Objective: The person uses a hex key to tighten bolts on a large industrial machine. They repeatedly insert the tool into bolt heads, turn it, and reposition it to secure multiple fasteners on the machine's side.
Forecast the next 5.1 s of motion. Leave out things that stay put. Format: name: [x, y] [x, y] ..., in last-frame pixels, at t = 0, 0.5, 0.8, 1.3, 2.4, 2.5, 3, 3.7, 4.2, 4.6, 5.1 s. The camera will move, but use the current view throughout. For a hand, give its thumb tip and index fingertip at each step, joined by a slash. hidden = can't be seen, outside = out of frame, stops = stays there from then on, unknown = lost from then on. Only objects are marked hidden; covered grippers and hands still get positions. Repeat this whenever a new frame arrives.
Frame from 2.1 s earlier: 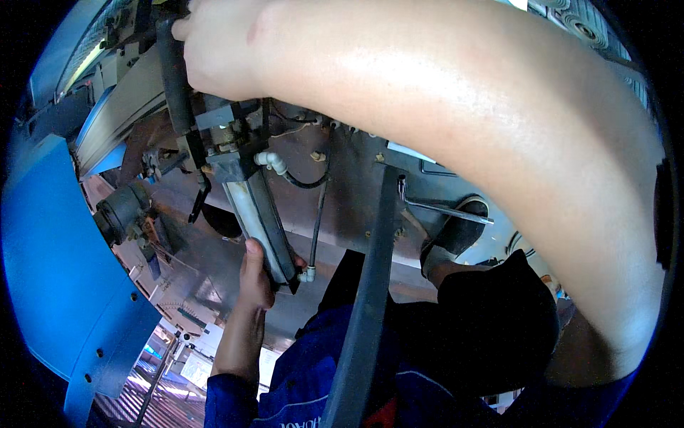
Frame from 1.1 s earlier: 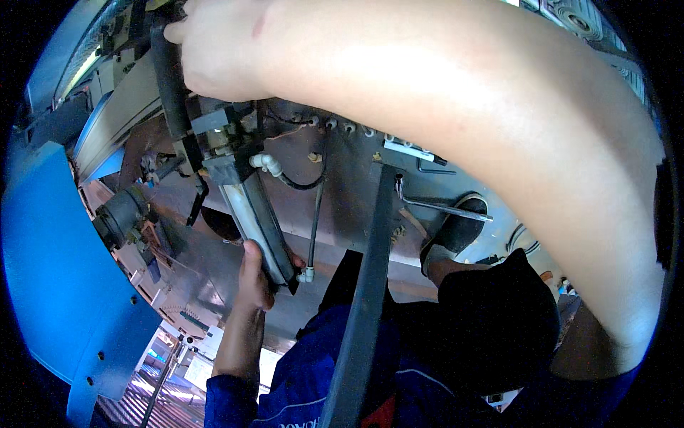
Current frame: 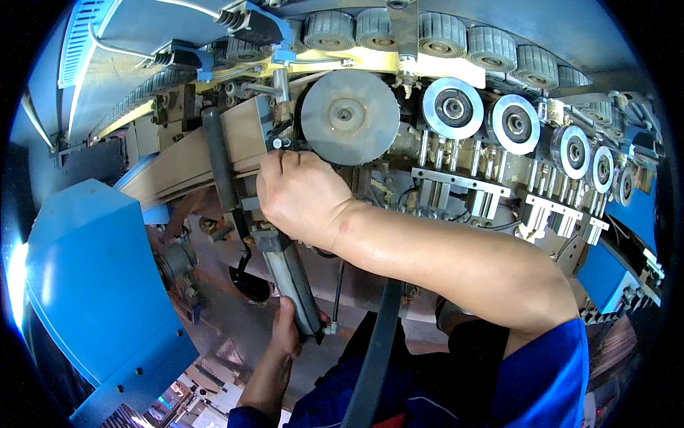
right hand: [281, 192]/[284, 179] [287, 190]/[289, 180] [277, 190]/[279, 180] [286, 187]/[287, 179] [288, 185]/[290, 177] [289, 186]/[291, 178] [292, 182]/[293, 175] [290, 181]/[292, 172] [288, 181]/[291, 175] [316, 205]/[316, 195] [407, 264]/[408, 257]

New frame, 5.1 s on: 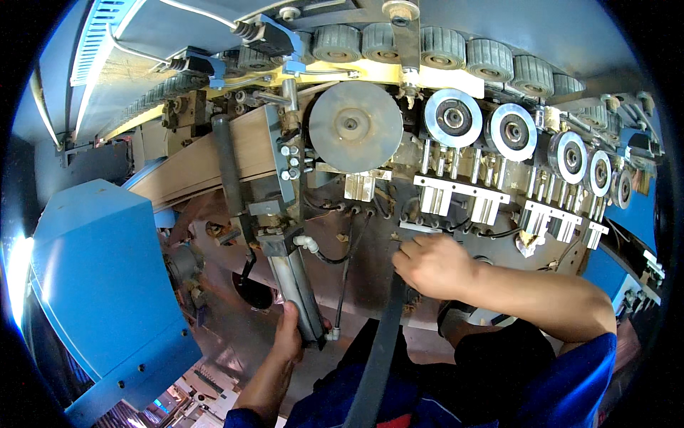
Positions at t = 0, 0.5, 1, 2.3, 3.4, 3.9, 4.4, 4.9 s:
L-shaped steel wrench: hidden [439, 275] [439, 275] [439, 269] [461, 279] [479, 278] [499, 277] [521, 275]
left hand: [281, 301]/[313, 304] [283, 299]/[316, 308] [285, 301]/[317, 310] [282, 286]/[312, 292] [325, 359]/[323, 348] unknown
right hand: [410, 270]/[411, 263] [308, 183]/[313, 173] [291, 170]/[287, 161] [453, 285]/[459, 273] [474, 293]/[481, 287] [515, 309]/[519, 309] [539, 298]/[535, 298] [522, 306]/[528, 297]

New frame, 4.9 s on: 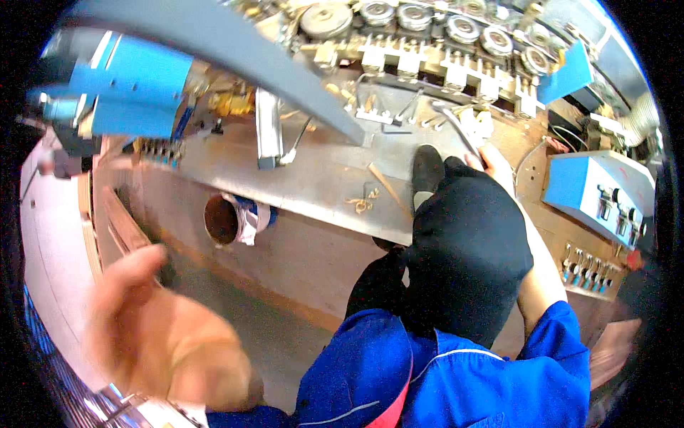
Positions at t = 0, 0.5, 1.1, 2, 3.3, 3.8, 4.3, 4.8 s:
L-shaped steel wrench: [460, 131] [352, 9] [298, 7] [298, 21] [294, 18] [285, 27] [291, 11] [298, 5]
left hand: [189, 404]/[109, 278] [262, 176]/[250, 168] [270, 146]/[272, 160] [261, 141]/[276, 170] [261, 138]/[277, 164] [262, 137]/[278, 158] [261, 139]/[276, 163] [261, 142]/[277, 166]
right hand: [468, 158]/[474, 155] [378, 27]/[377, 17] [329, 20]/[311, 19] [331, 40]/[315, 31] [317, 48]/[307, 33] [277, 60]/[284, 50] [303, 43]/[299, 35] [314, 24]/[316, 31]

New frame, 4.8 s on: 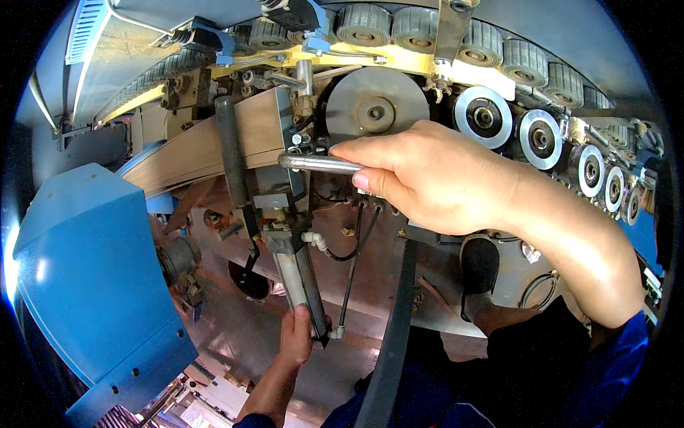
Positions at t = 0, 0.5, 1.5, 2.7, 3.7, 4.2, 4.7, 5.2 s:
L-shaped steel wrench: [326, 164] [329, 172] [316, 205] [433, 261] [443, 255] stops
right hand: [363, 177]/[364, 177] [361, 189]/[360, 186] [316, 236]/[333, 240] [439, 273]/[453, 264] [307, 172]/[310, 172] [309, 175]/[311, 171] [307, 177]/[306, 170] [307, 175]/[303, 167]

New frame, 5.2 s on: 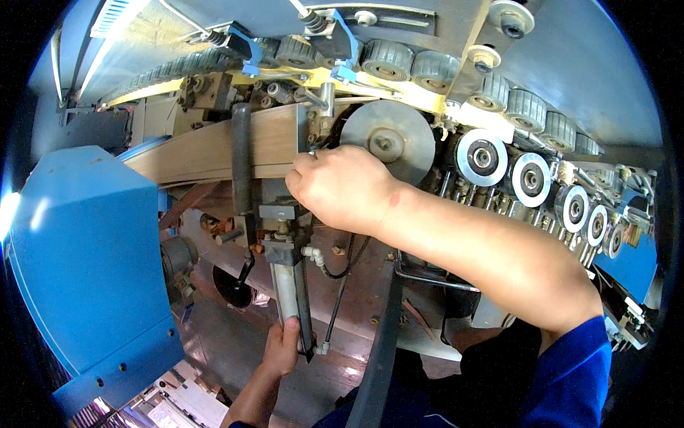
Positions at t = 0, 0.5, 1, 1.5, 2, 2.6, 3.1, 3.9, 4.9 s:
right hand: [314, 191]/[311, 183] [335, 190]/[332, 186] [310, 161]/[303, 154] [291, 166]/[290, 162] [293, 166]/[291, 167] [299, 167]/[299, 167] [300, 170]/[300, 168] [300, 167]/[300, 165] [300, 171]/[302, 171]

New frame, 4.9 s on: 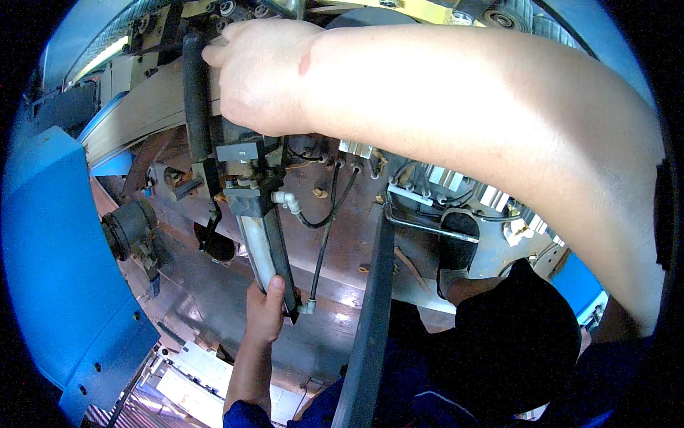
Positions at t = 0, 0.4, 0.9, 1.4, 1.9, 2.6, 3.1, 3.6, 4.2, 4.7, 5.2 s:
L-shaped steel wrench: [427, 228] [427, 228] [427, 228] [427, 228] [427, 228] [424, 227] [432, 240] [353, 129] [343, 111] [333, 94] [340, 99]
left hand: [276, 274]/[290, 286] [274, 275]/[289, 287] [277, 273]/[290, 284] [273, 276]/[288, 287] [277, 274]/[289, 282] [280, 273]/[290, 278] [279, 274]/[290, 280] [279, 275]/[289, 281] [276, 275]/[288, 279] [265, 284]/[248, 254] [262, 111]/[266, 86]
right hand: [265, 102]/[269, 102] [267, 105]/[269, 106] [265, 98]/[263, 100] [253, 105]/[257, 103] [263, 98]/[263, 99] [451, 257]/[449, 244] [462, 258]/[470, 248] [437, 168]/[467, 155] [437, 135]/[453, 126] [444, 103]/[439, 94] [436, 123]/[430, 112]

